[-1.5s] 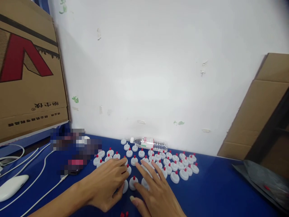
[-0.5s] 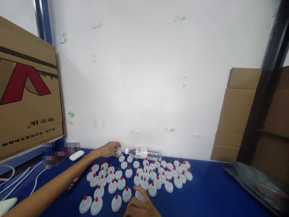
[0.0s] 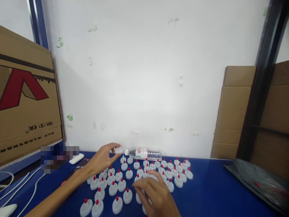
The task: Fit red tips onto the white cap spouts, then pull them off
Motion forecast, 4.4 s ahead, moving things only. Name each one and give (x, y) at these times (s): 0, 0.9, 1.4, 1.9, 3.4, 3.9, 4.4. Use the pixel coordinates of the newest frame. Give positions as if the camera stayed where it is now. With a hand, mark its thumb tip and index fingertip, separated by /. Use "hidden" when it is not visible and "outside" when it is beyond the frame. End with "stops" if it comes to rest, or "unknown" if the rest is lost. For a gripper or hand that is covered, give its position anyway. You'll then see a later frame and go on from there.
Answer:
white spout cap: (118, 149) (125, 191) (127, 181) (130, 183) (130, 192) (129, 193) (164, 195)
small red tip: hidden hidden (131, 190) hidden (131, 206) (152, 197) (167, 190)
left hand: (120, 152)/(121, 148) (129, 197)/(128, 193) (128, 189)/(132, 178) (137, 199)/(139, 183) outside/(139, 200) (131, 197)/(137, 186) (121, 170)/(123, 176)
right hand: (138, 188)/(132, 190) (132, 191)/(133, 199) (136, 192)/(134, 193) (137, 200)/(129, 201) outside/(127, 181) (137, 189)/(134, 189) (167, 191)/(167, 192)

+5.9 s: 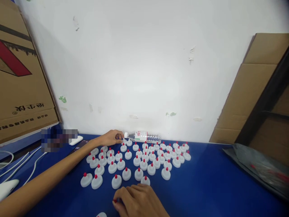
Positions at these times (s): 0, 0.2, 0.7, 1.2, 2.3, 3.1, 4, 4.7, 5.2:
white spout cap: hidden hidden (120, 153) (125, 167) (125, 169) (127, 168) (129, 166) (172, 159) (184, 170)
small red tip: (115, 201) hidden hidden hidden hidden hidden (131, 176) hidden hidden
right hand: (113, 201)/(116, 202) (119, 197)/(118, 202) (138, 175)/(128, 173) (134, 180)/(125, 178) (141, 172)/(131, 169) (134, 179)/(125, 178) (129, 181)/(131, 156) (172, 149)/(175, 160) (182, 160)/(184, 166)

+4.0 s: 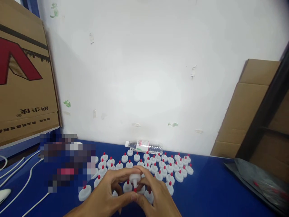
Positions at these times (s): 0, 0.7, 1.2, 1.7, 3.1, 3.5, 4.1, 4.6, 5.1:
white spout cap: (135, 178) (178, 173) (188, 185) stops
small red tip: (135, 190) hidden hidden (187, 180) stops
right hand: (133, 195)/(136, 167) (177, 162)/(180, 174) (186, 173)/(188, 181) (181, 151)/(177, 152) (174, 157)/(169, 158) (172, 158)/(168, 159) (177, 153)/(174, 154) (190, 152)/(182, 155) (187, 151)/(177, 150)

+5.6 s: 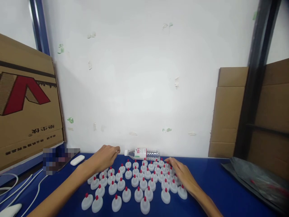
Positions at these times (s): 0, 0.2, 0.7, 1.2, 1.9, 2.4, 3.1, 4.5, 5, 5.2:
white spout cap: (166, 197) (166, 197) (166, 197) (166, 197) (166, 197) (166, 197) (156, 213) hidden hidden hidden
white spout cap: (182, 192) (181, 193) (173, 198) (171, 200) (171, 206) (171, 206) (169, 213) hidden hidden hidden
white spout cap: (87, 202) (87, 201) (91, 204) (100, 208) (99, 207) (98, 203) (100, 208) hidden hidden hidden
white spout cap: (97, 204) (97, 204) (100, 205) (108, 209) (108, 208) (109, 208) (109, 208) hidden hidden hidden
white spout cap: (145, 206) (145, 206) (145, 206) (145, 206) (145, 206) (145, 206) outside hidden hidden hidden
white spout cap: (139, 195) (139, 195) (139, 195) (139, 195) (139, 195) (135, 205) (134, 208) hidden hidden hidden
small red tip: (166, 190) (166, 190) (166, 190) (166, 190) (166, 190) (166, 190) (157, 208) hidden hidden hidden
small red tip: (183, 186) (180, 188) (173, 191) (174, 193) (173, 200) (174, 200) (173, 208) hidden hidden hidden
left hand: (119, 151)/(118, 155) (107, 155)/(110, 154) (106, 163)/(111, 164) (106, 165)/(113, 162) (110, 165)/(116, 159) outside/(142, 215) (109, 165)/(114, 159) (109, 165)/(109, 163) (109, 163)/(102, 175) (109, 165)/(103, 175)
right hand: (171, 158)/(165, 161) (169, 159)/(163, 162) (163, 162)/(157, 164) (170, 158)/(164, 156) (162, 160)/(156, 158) (163, 160)/(157, 157) (159, 162)/(155, 157) (160, 171)/(162, 180) outside/(116, 205) unknown

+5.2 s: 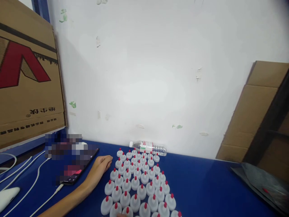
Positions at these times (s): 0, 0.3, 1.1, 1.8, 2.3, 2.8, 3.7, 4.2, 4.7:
white spout cap: hidden hidden hidden (138, 213) (142, 203) (138, 212) stops
white spout cap: hidden hidden hidden hidden hidden hidden (154, 192) (132, 214) (134, 212)
left hand: (114, 156)/(106, 166) (113, 155)/(106, 168) (118, 191)/(112, 206) (131, 212)/outside (127, 204)/(128, 216) outside (121, 203)/outside (123, 214)/(125, 214) outside

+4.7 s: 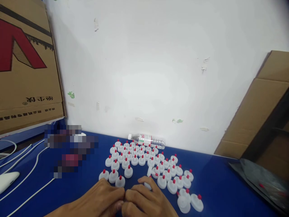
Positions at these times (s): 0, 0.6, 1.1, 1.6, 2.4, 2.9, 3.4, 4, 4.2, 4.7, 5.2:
white spout cap: (128, 200) (130, 198) (136, 183) (140, 173) stops
white spout cap: hidden hidden hidden (149, 183) (128, 211) (126, 210) (125, 210) (148, 183) (146, 189) stops
left hand: (117, 206)/(118, 216) (125, 187)/(112, 207) (116, 215)/(117, 216) (114, 216)/outside (117, 216)/(117, 213) (121, 208)/outside (118, 199)/(119, 212) (116, 211)/(122, 214) outside/(125, 216) (116, 213)/(124, 214) (114, 202)/(126, 205)
right hand: (126, 198)/(127, 211) (140, 193)/(135, 205) (146, 177)/(138, 162) (150, 176)/(151, 178) (130, 199)/(126, 206) (121, 208)/(128, 208) (129, 196)/(128, 195) (146, 179)/(144, 183) (146, 182)/(143, 183) (148, 178)/(144, 177) (148, 176)/(143, 167)

